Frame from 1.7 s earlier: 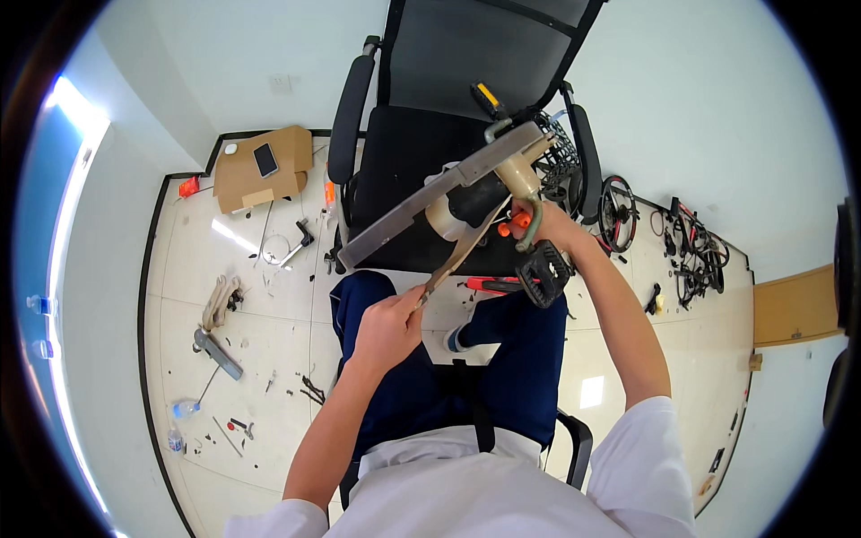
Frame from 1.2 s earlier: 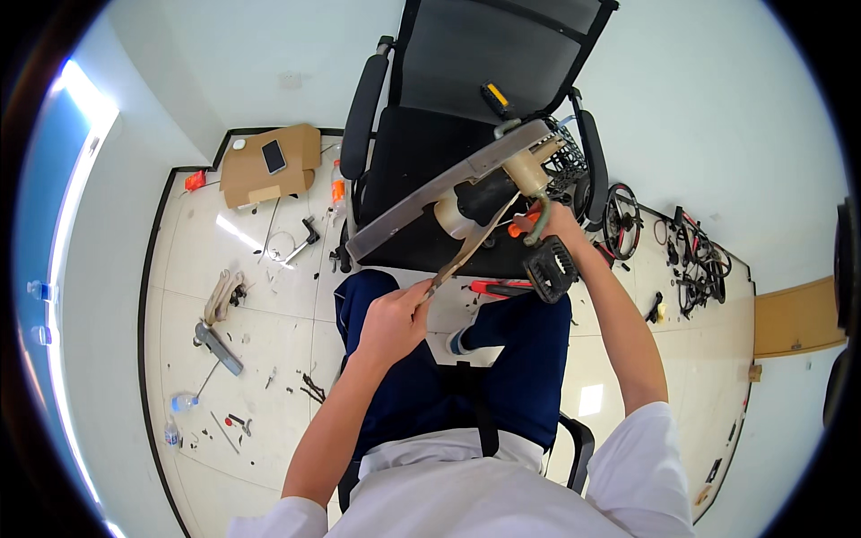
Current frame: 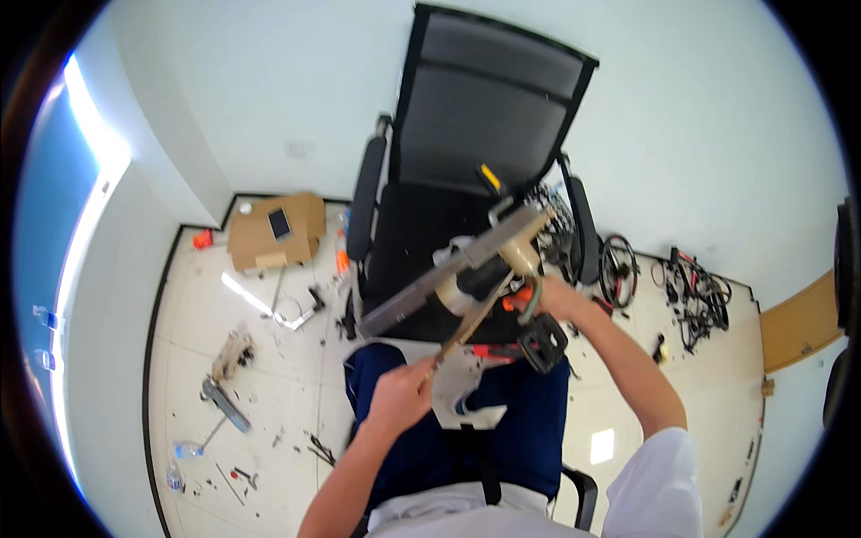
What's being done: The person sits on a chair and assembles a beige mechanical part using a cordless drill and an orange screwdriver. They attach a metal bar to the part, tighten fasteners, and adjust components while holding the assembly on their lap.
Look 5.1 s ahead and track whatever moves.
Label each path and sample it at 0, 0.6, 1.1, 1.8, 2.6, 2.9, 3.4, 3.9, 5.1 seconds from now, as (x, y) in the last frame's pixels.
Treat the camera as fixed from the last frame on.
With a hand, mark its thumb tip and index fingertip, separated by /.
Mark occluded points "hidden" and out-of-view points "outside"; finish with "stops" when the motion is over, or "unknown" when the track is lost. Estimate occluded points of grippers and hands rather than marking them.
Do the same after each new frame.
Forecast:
right hand: (519, 312)/(532, 297) (516, 296)/(533, 305) (521, 311)/(529, 300) (517, 283)/(531, 286) (529, 310)/(525, 290) (529, 303)/(531, 281) (528, 309)/(521, 288) (519, 295)/(524, 289) (531, 300)/(543, 286)

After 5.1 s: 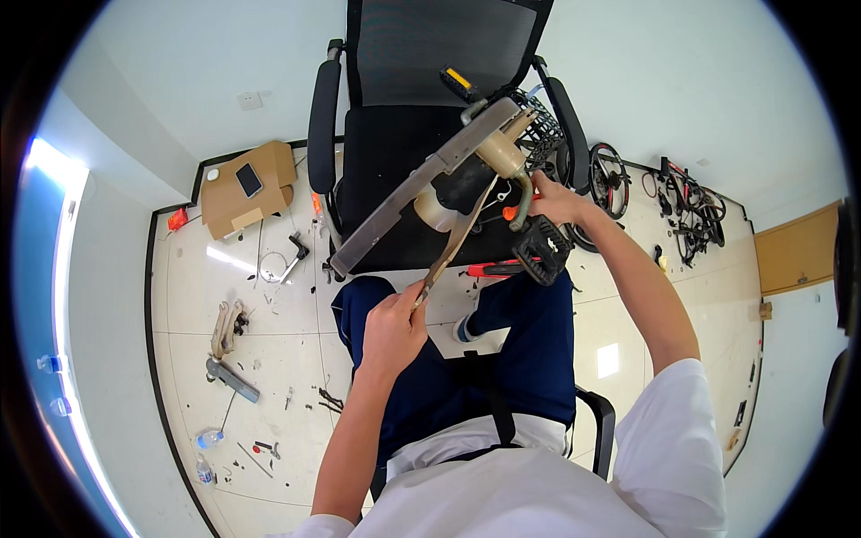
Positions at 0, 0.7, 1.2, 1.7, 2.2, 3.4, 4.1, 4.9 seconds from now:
orange screwdriver: (519, 208) (512, 204) (502, 202) (508, 210) (509, 211) (509, 212) (506, 221) (503, 212)
right hand: (519, 208)/(530, 192) (521, 213)/(511, 204) (503, 203)/(505, 200) (499, 205)/(507, 201) (506, 213)/(510, 215) (495, 218)/(511, 219) (511, 226)/(505, 219) (501, 218)/(506, 202)

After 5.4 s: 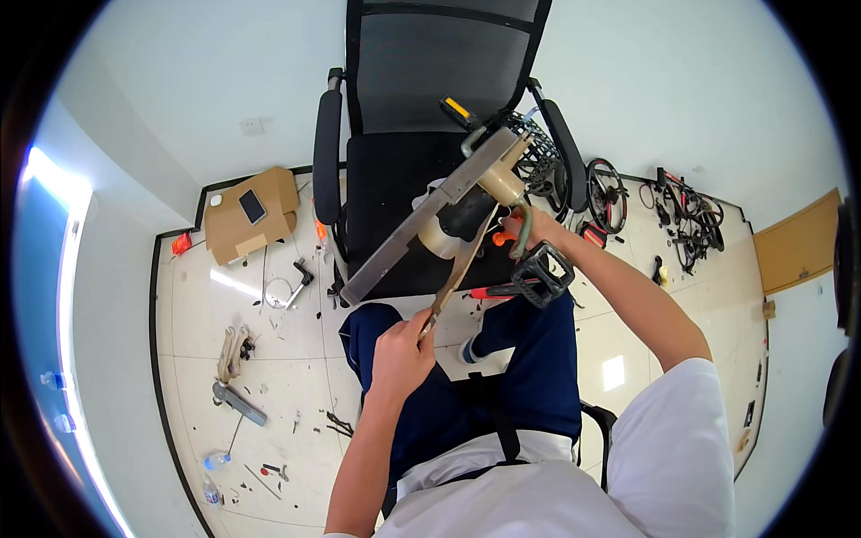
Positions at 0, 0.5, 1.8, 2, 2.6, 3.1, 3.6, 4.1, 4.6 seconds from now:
right hand: (502, 222)/(512, 234) (516, 249)/(514, 232) (511, 241)/(520, 230) (518, 235)/(535, 231) (503, 247)/(516, 234) (503, 244)/(512, 235) (498, 237)/(505, 227) (511, 244)/(514, 234) (498, 238)/(511, 228)

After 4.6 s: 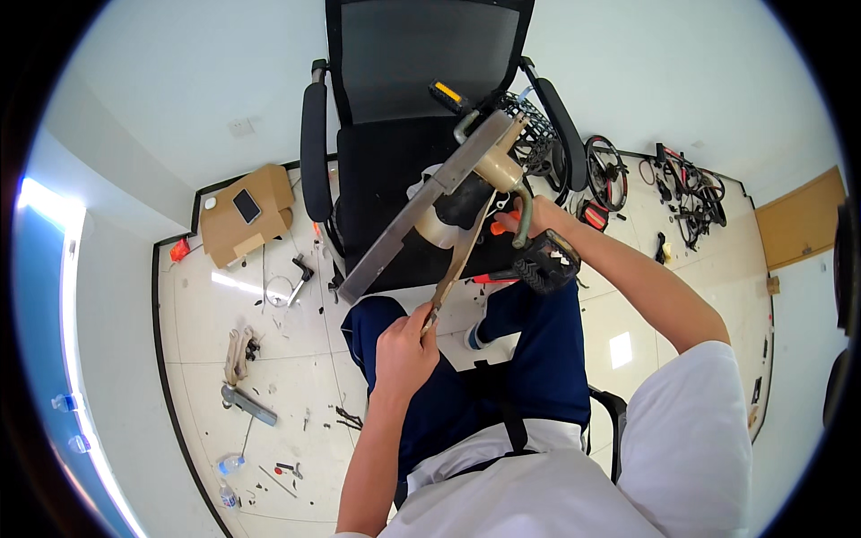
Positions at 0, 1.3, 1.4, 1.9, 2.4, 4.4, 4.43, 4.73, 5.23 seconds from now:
beige bicycle frame section with chain guard and pedals: (448, 183) (446, 184) (447, 181) (446, 179) (453, 185) (450, 188) (453, 192) (461, 198) (446, 177)
right hand: (496, 224)/(510, 212) (508, 230)/(505, 218) (512, 221)/(505, 206) (529, 233)/(511, 221) (509, 235)/(523, 237) (509, 241)/(504, 233) (510, 243)/(506, 234) (512, 238)/(507, 228) (503, 231)/(497, 219)

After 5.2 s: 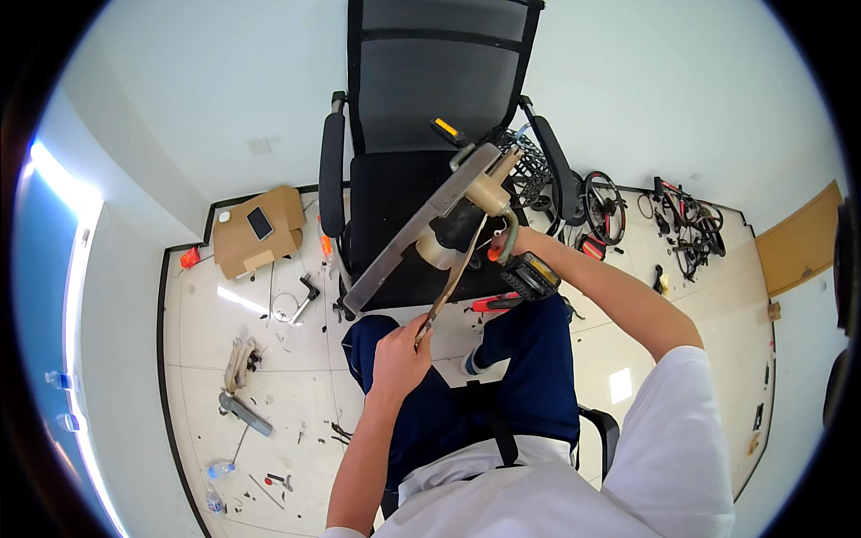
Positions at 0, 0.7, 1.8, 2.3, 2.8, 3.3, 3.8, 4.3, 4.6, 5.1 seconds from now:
beige bicycle frame section with chain guard and pedals: (444, 207) (453, 224) (445, 213) (444, 212) (445, 212) (431, 206) (437, 207) stops
orange screwdriver: (498, 252) (497, 262) (491, 258) (494, 249) (607, 271) (609, 422) (639, 491) (579, 313) (572, 306) (541, 293)
right hand: (496, 260)/(491, 249) (503, 268)/(502, 255) (489, 267)/(482, 253) (485, 252)/(497, 243) (598, 271)/(611, 266) (576, 475)/(565, 460) (655, 530)/outside (599, 314)/(577, 298) (580, 295)/(567, 279) (514, 298)/(530, 273)

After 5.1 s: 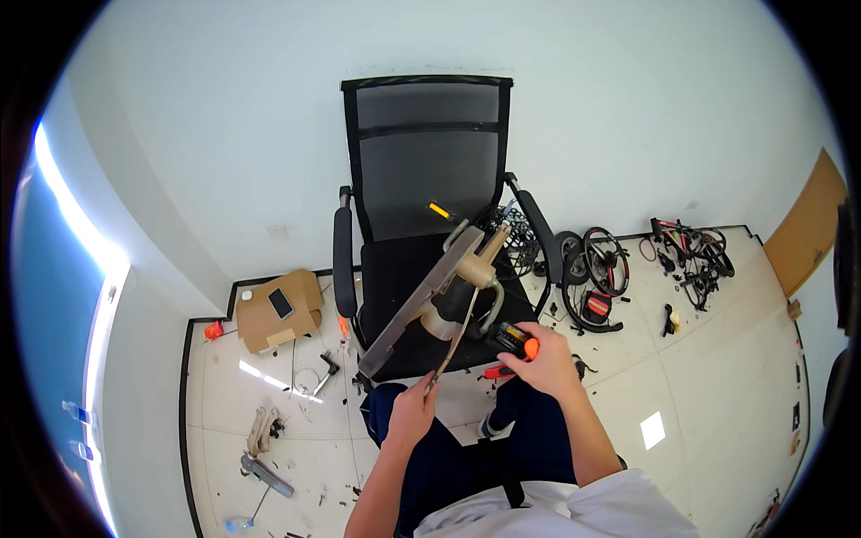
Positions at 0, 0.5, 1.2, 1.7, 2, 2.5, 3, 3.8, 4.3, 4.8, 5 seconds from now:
orange screwdriver: (531, 348) (514, 351) (540, 340) (512, 335) (562, 328) (458, 391) (446, 354) (442, 355) (442, 355) (442, 355) (438, 348)
right hand: (507, 355)/(521, 332) (495, 350)/(501, 338) (521, 346)/(525, 327) (505, 345)/(512, 322) (571, 312)/(569, 310) (465, 380)/(443, 380) (457, 344)/(437, 344) (452, 345)/(436, 345) (453, 346)/(436, 344) (455, 346)/(435, 342) (452, 339)/(432, 333)

